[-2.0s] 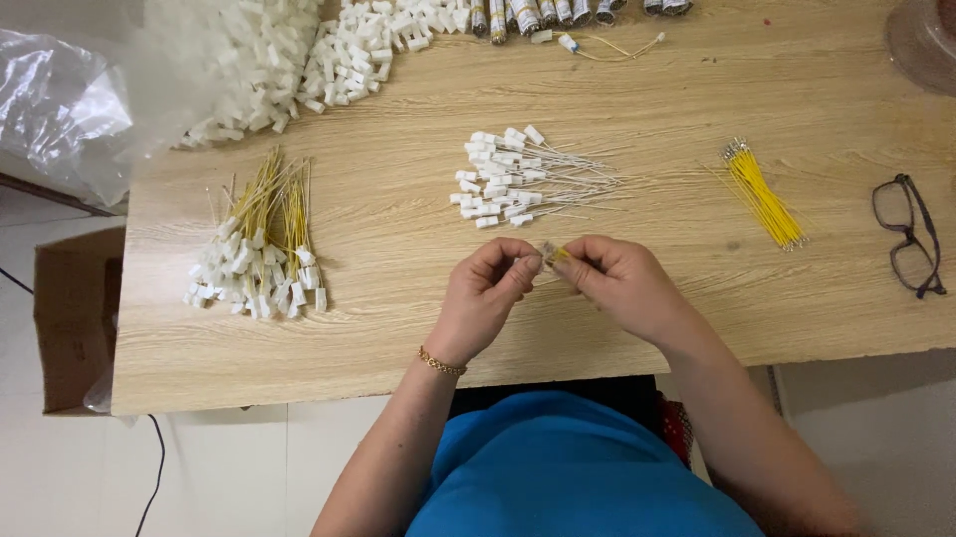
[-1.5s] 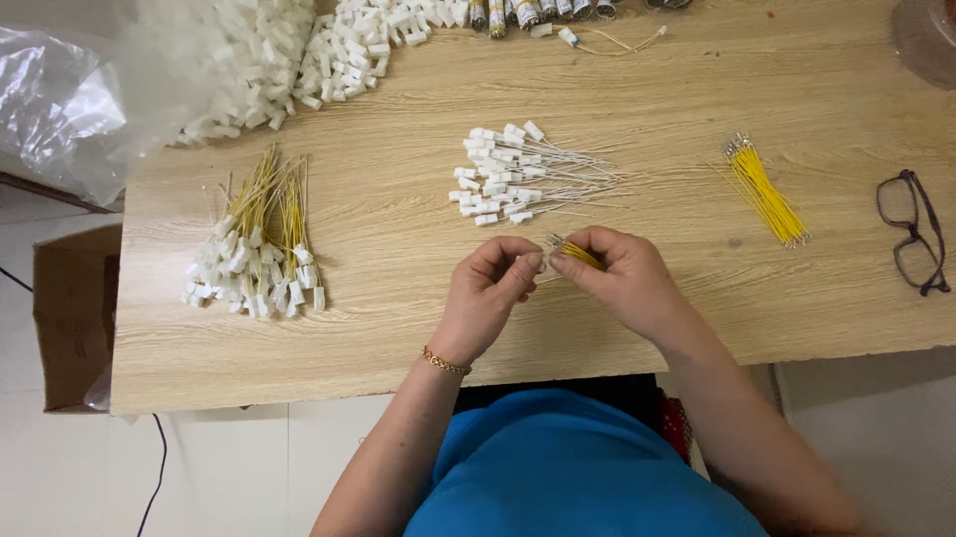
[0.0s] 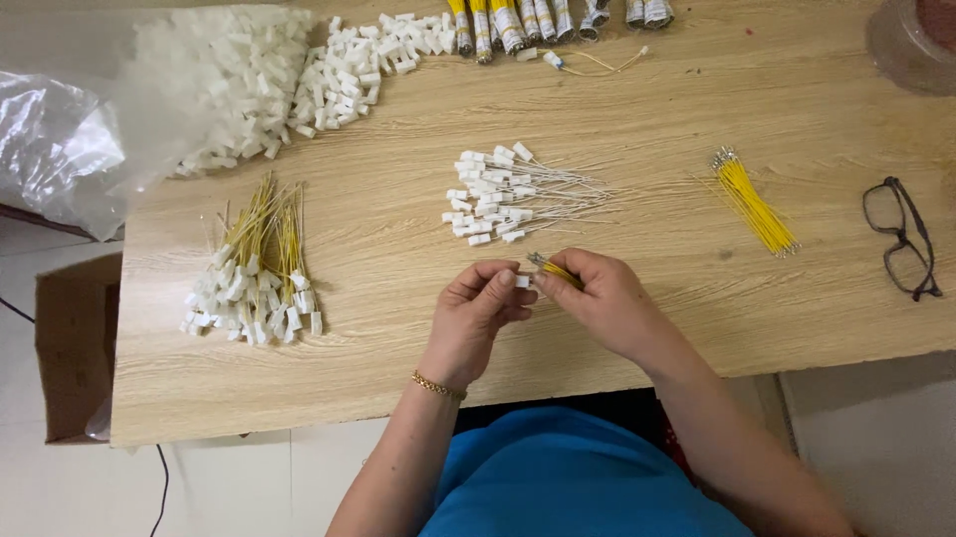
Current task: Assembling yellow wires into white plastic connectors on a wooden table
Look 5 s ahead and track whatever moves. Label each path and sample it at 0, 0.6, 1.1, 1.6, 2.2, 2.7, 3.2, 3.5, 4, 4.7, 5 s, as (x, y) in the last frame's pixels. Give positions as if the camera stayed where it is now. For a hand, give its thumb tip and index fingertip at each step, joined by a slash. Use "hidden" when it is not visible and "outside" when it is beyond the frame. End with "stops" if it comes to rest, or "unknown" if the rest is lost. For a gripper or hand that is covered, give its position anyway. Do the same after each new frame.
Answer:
small bunch of yellow wires: (557, 270) (553, 267) (626, 219) (622, 216) (588, 221) (565, 244) (588, 255) (580, 258) (573, 260) (554, 261) (594, 215)
white connector with wire lead: (523, 280) (523, 276) (515, 284) (509, 295) stops
white connector with wire lead: hidden hidden hidden hidden (533, 200) (525, 248) (527, 259) (528, 265) (527, 270) (526, 273) (510, 278)
left hand: (508, 273)/(515, 268) (512, 270)/(515, 266) (520, 286)/(519, 273) (528, 220)/(530, 200) (534, 210)/(539, 196) (522, 252)/(527, 248) (527, 263)/(526, 251) (517, 262)/(525, 255) (515, 265)/(521, 258) (519, 270)/(520, 266) (512, 281)/(509, 270)
right hand: (538, 277)/(537, 282) (539, 273)/(540, 277) (619, 224)/(607, 235) (611, 217)/(607, 222) (575, 230)/(573, 236) (555, 252)/(550, 261) (569, 262)/(572, 257) (560, 270)/(564, 262) (544, 275)/(551, 269) (541, 270)/(550, 276) (581, 214)/(572, 236)

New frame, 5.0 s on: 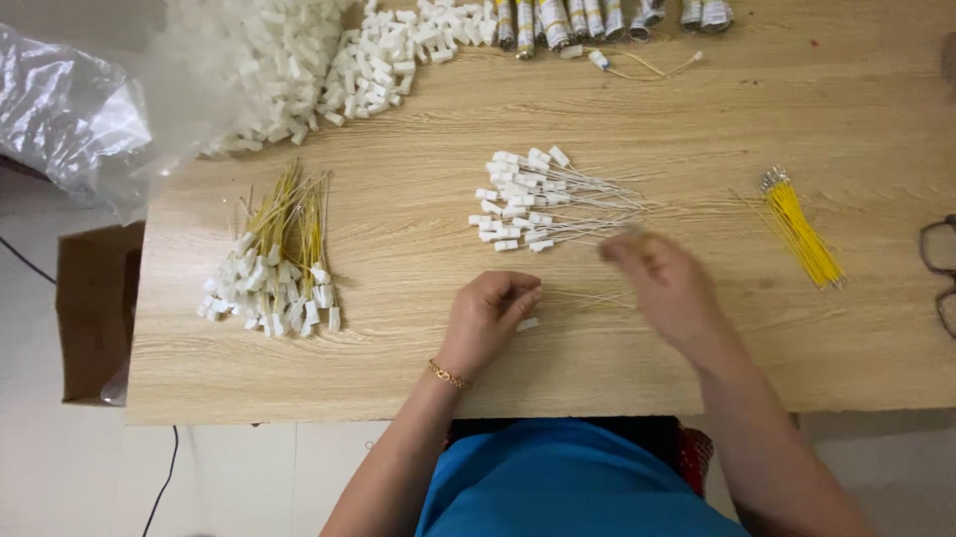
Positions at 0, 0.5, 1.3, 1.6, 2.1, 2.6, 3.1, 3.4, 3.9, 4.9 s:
small bunch of yellow wires: (633, 237) (629, 249) (608, 274) (626, 271) (619, 274) (620, 294) (607, 296) (600, 302) (605, 299) (577, 301)
white connector with wire lead: hidden (490, 220) (547, 274) (552, 283) (561, 296) (551, 285) (549, 290) (546, 295) (551, 298) (551, 306)
left hand: (538, 296)/(536, 284) (484, 234)/(492, 215) (551, 286)/(547, 266) (558, 288)/(561, 285) (557, 289)/(559, 290) (543, 287)/(545, 271) (538, 286)/(541, 267) (531, 286)/(539, 271) (535, 291)/(543, 281) (539, 298)/(546, 293)
right hand: (621, 236)/(607, 257) (614, 254)/(613, 261) (584, 280)/(584, 282) (610, 277)/(603, 284) (599, 282)/(593, 288) (584, 296)/(588, 305) (594, 303)/(592, 297) (584, 312)/(586, 308) (589, 309)/(594, 309) (569, 307)/(576, 310)

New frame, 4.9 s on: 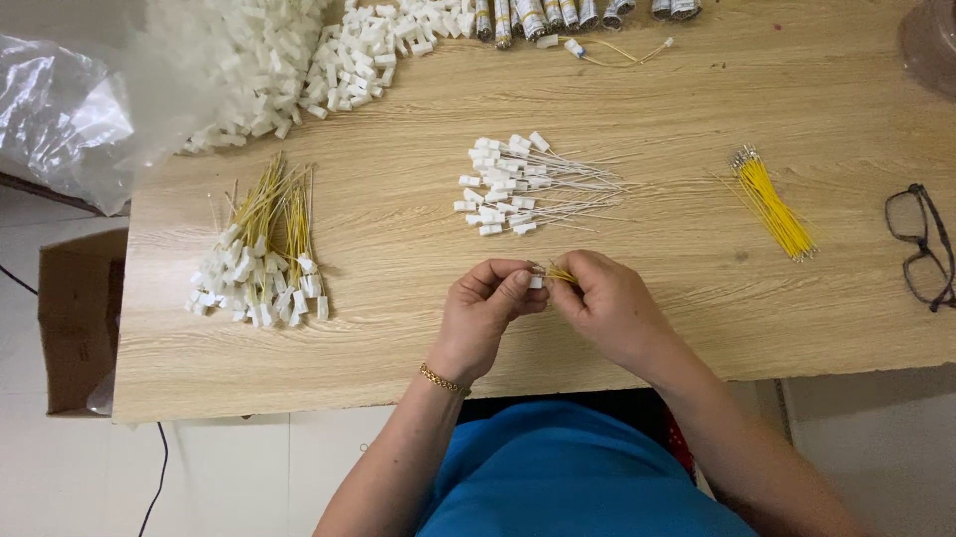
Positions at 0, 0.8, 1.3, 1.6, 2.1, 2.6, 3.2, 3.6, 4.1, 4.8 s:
small bunch of yellow wires: (560, 274) (585, 229) (580, 239) (562, 253) (572, 264) (579, 257) (601, 261) (595, 261) (588, 272) (573, 269)
white connector with wire lead: (535, 280) (504, 245) stops
white connector with wire lead: hidden (476, 189) (473, 181) (543, 253) (556, 269) (554, 269) (542, 257) (540, 263) stops
left hand: (523, 274)/(530, 270) (475, 207)/(479, 188) (462, 197)/(471, 187) (538, 258)/(540, 242) (549, 266)/(548, 258) (543, 264)/(548, 259) (534, 259)/(534, 245) (524, 254)/(529, 242) (527, 254)/(541, 251) (524, 255)/(533, 257)
right hand: (552, 280)/(559, 283) (582, 238)/(571, 234) (582, 248)/(577, 242) (564, 261)/(561, 259) (575, 270)/(573, 268) (577, 266)/(573, 275) (573, 273)/(574, 266) (575, 267)/(580, 260) (564, 280)/(568, 273) (562, 272)/(569, 270)

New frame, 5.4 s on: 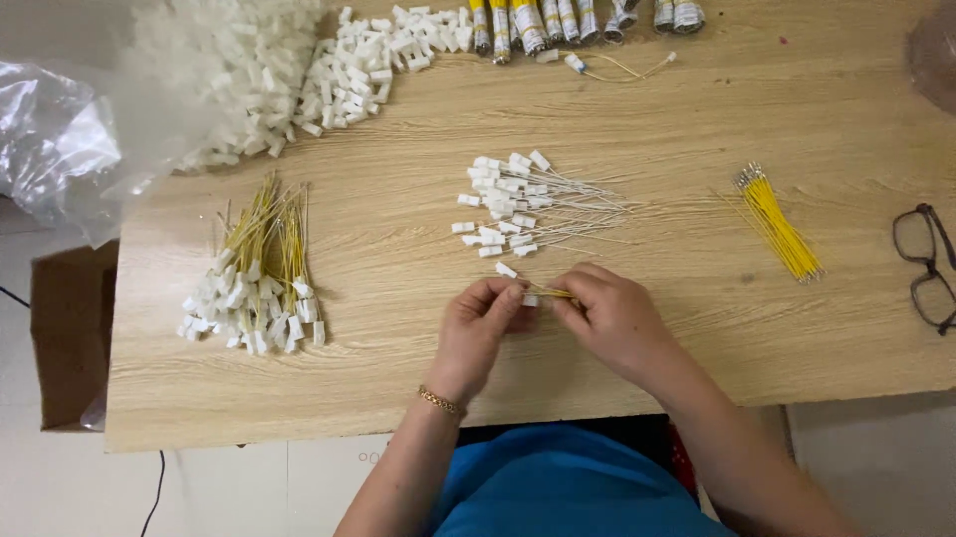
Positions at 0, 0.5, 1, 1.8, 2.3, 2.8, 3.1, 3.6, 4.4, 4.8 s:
small bunch of yellow wires: (556, 292) (547, 292) (555, 284) (550, 282) (581, 295) (603, 302) (585, 303) (589, 313) (563, 304) (539, 306)
white connector with wire lead: (529, 300) (519, 300) (522, 284) (507, 325) stops
white connector with wire lead: (490, 251) (493, 246) (496, 242) (530, 272) (536, 287) (523, 280) (526, 296) (532, 306) (534, 304) (518, 305)
left hand: (521, 289)/(526, 290) (515, 256)/(513, 244) (500, 250)/(497, 235) (529, 280)/(531, 264) (530, 286)/(535, 281) (517, 286)/(521, 267) (521, 295)/(522, 274) (521, 301)/(519, 279) (526, 301)/(525, 288) (520, 306)/(517, 297)
right hand: (554, 302)/(555, 297) (552, 294)/(540, 293) (553, 281)/(544, 279) (543, 287)/(544, 298) (554, 302)/(550, 295) (567, 309)/(570, 298) (556, 310)/(561, 309) (559, 321)/(566, 315) (548, 310)/(556, 308) (533, 311)/(537, 304)

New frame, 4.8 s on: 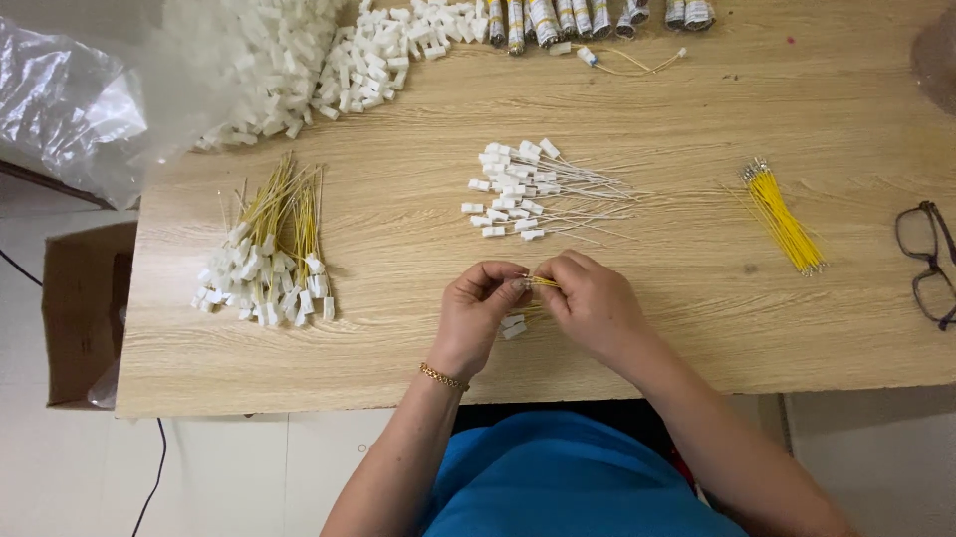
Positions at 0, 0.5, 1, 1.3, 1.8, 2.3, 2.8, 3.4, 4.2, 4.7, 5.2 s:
small bunch of yellow wires: (545, 282) (595, 228) (573, 248) (595, 254) (596, 264) (600, 269) (591, 275) (571, 272) (618, 228) (603, 236) (585, 250)
white connector with wire lead: (524, 282) (501, 290) stops
white connector with wire lead: (481, 221) (481, 221) (472, 210) (517, 233) (556, 271) (538, 271) (546, 276) (542, 277) (504, 276) stops
white connector with wire lead: (493, 231) (493, 231) (493, 231) (493, 231) (493, 231) (493, 231) (493, 231) (493, 231) (493, 231) (522, 240) (558, 251)
left hand: (526, 284)/(523, 274) (482, 245)/(487, 228) (472, 218)/(474, 203) (515, 240)/(519, 226) (546, 270)/(552, 264) (523, 264)/(535, 257) (531, 265)/(543, 260) (530, 266)/(538, 265) (512, 257)/(512, 246) (541, 244)/(540, 233) (553, 254)/(553, 238)
right hand: (539, 286)/(543, 280) (591, 231)/(578, 238) (566, 254)/(566, 249) (567, 259)/(568, 251) (575, 266)/(571, 262) (570, 277)/(572, 268) (562, 284)/(566, 278) (556, 277)/(561, 279) (625, 228)/(617, 227) (616, 236)/(608, 235) (581, 255)/(581, 246)

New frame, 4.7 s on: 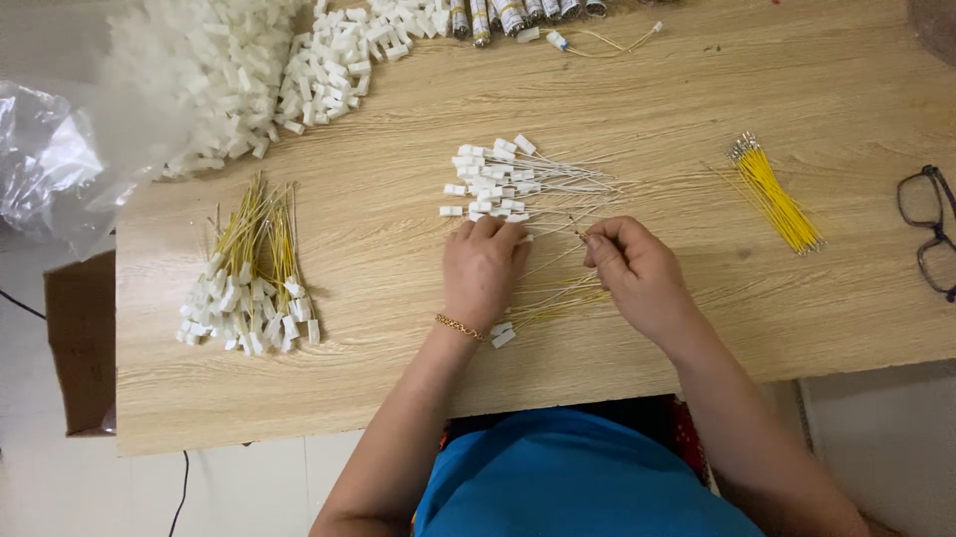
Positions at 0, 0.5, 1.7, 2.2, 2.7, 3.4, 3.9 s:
small bunch of yellow wires: (584, 237) (563, 258) (582, 289) (575, 287) (557, 279) (527, 275) (549, 244)
white connector with wire lead: (503, 250) (535, 262) (519, 282) (521, 292) (514, 286) (503, 281) (490, 273)
left hand: (525, 247)/(522, 235) (529, 266)/(528, 249) (510, 280)/(511, 266) (510, 282)/(510, 271) (502, 279)/(506, 272) (499, 273)/(501, 270) (487, 213)/(482, 196)
right hand: (597, 237)/(590, 236) (559, 264)/(559, 255) (554, 293)/(552, 287) (548, 297)/(551, 293) (538, 287)/(539, 288) (520, 282)/(522, 281) (543, 251)/(535, 234)

